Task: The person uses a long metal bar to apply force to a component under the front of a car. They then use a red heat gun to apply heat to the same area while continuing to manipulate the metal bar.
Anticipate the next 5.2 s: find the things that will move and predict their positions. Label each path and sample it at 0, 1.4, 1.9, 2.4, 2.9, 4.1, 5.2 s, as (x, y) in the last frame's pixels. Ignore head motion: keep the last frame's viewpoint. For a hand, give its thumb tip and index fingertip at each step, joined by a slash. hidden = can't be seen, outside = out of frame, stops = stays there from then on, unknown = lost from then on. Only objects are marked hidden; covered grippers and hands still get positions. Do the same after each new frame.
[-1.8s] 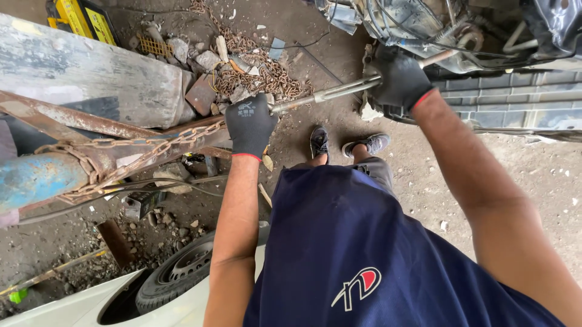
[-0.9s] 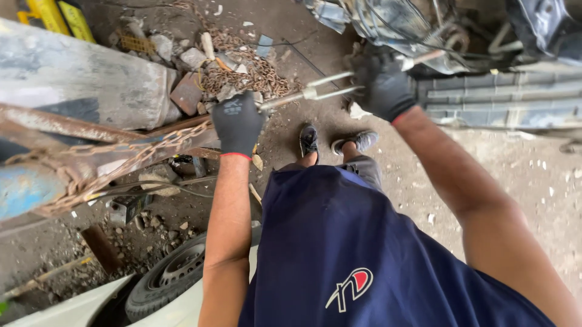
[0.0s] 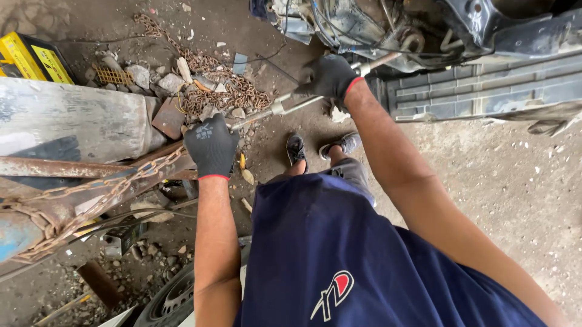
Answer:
long metal turnbuckle bar: (314, 91) (313, 89) (314, 88) (315, 89) (314, 90) (313, 99) (318, 123)
left hand: (236, 133)/(221, 129) (233, 129)/(220, 127) (235, 129)/(222, 129) (231, 128)/(220, 128) (233, 129)/(222, 129) (234, 129)/(226, 126) (231, 153)/(217, 140)
right hand: (297, 98)/(306, 90) (301, 99)/(305, 85) (303, 100)/(303, 75) (300, 102)/(305, 82) (304, 104)/(306, 82) (314, 107)/(313, 96) (328, 122)/(335, 111)

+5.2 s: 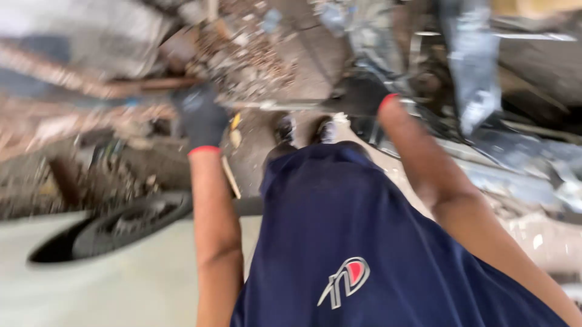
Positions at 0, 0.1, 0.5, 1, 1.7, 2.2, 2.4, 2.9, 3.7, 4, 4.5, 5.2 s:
long metal turnbuckle bar: (318, 105) (319, 101) (315, 98) (328, 96) (341, 102) (339, 98) (338, 99) (337, 96) (333, 93) (335, 95) (330, 97) (321, 100)
left hand: (221, 108)/(210, 90) (215, 105)/(210, 93) (217, 115)/(206, 101) (315, 118)/(310, 89) (328, 118)/(322, 117) (328, 105)/(320, 101) (325, 100)/(324, 100) (330, 103)/(333, 76) (340, 106)/(327, 89) (337, 111)/(330, 91) (330, 106)/(325, 96) (324, 111)/(308, 108)
right hand: (328, 107)/(339, 99) (322, 108)/(339, 102) (315, 107)/(334, 87) (325, 103)/(342, 83) (421, 93)/(405, 84) (408, 88)/(398, 92) (414, 85)/(403, 87) (384, 88)/(391, 83) (387, 88)/(392, 82) (406, 81)/(397, 88) (378, 92)/(388, 79) (384, 92)/(386, 78)

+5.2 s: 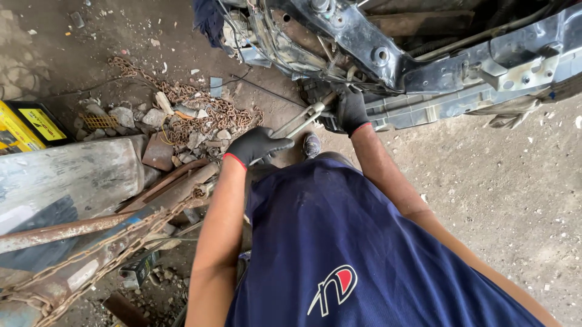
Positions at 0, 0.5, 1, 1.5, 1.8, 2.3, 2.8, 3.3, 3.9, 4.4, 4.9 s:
long metal turnbuckle bar: (286, 132) (293, 120) (290, 126) (289, 126) (286, 127) (289, 131) (289, 131) (285, 128) (287, 130) (282, 133) (282, 132)
left hand: (293, 142)/(279, 145) (286, 124)/(287, 121) (294, 137)/(280, 145) (293, 129)/(278, 132) (294, 139)/(276, 127) (286, 144)/(283, 145) (289, 133)/(274, 135) (287, 138)/(266, 135) (277, 135)/(276, 135) (273, 138)/(272, 148) (274, 141)/(264, 139)
right hand: (336, 96)/(331, 85) (329, 99)/(332, 86) (341, 89)/(334, 79) (333, 102)/(334, 91) (336, 98)/(336, 87) (337, 101)/(332, 84) (335, 97)/(329, 86) (334, 100)/(330, 84) (328, 103)/(329, 85) (324, 107)/(329, 87) (331, 100)/(329, 81)

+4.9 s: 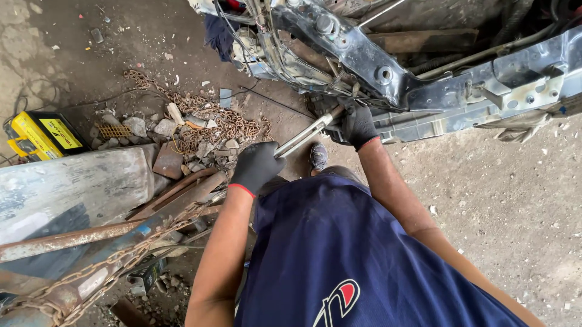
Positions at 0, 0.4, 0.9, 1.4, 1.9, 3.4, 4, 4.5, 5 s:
long metal turnbuckle bar: (289, 147) (290, 148) (286, 146) (288, 145) (286, 144) (282, 151) (273, 153) (269, 151) (277, 149)
left hand: (281, 156)/(271, 154) (276, 155)/(273, 151) (286, 166)/(264, 162) (286, 161)/(281, 166) (270, 153)/(271, 147) (270, 160)/(271, 161) (272, 166)/(253, 174) (276, 165)/(254, 161) (272, 164)/(261, 160)
right hand: (338, 116)/(335, 98) (331, 122)/(335, 99) (335, 115)/(333, 102) (340, 100)/(331, 101) (332, 118)/(325, 106) (290, 151)/(286, 137) (283, 153)/(278, 137) (287, 157)/(285, 138) (287, 158)/(288, 140)

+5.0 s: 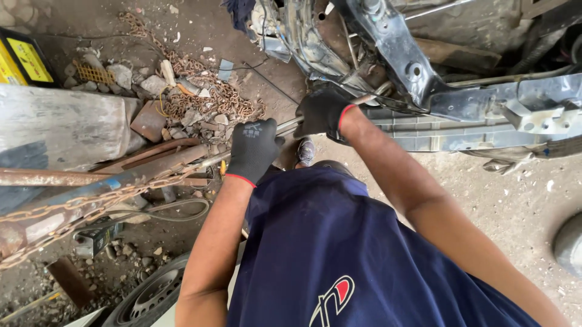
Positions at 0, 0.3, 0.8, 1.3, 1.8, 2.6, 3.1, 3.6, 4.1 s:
long metal turnbuckle bar: (291, 125) (293, 126) (304, 131) (301, 122) (300, 124) (298, 121) (307, 116) (300, 117) (298, 116)
left hand: (284, 139)/(273, 133) (284, 136)/(276, 130) (292, 148)/(285, 153) (289, 140)/(281, 136) (285, 142)/(286, 138) (291, 131)/(289, 131) (308, 132)/(285, 128) (300, 119)/(309, 141) (300, 129)/(301, 135)
right hand: (299, 136)/(303, 119) (300, 137)/(301, 115) (377, 102)/(366, 98) (375, 85)/(366, 77) (373, 88)/(364, 84) (360, 91)/(357, 88) (373, 82)/(368, 75) (365, 83)/(358, 79) (362, 83)/(360, 77)

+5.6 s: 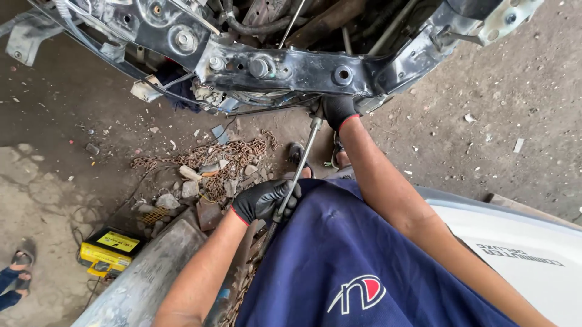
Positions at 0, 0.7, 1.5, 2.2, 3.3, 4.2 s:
left hand: (287, 181)/(298, 193) (307, 186)/(301, 189) (315, 182)/(309, 188) (314, 184)/(309, 186) (312, 195)/(300, 199) (309, 196)/(299, 200)
right hand: (322, 83)/(316, 88) (323, 81)/(317, 79) (312, 85)/(307, 89) (326, 101)/(323, 106) (469, 77)/(466, 84) (310, 181)/(301, 173)

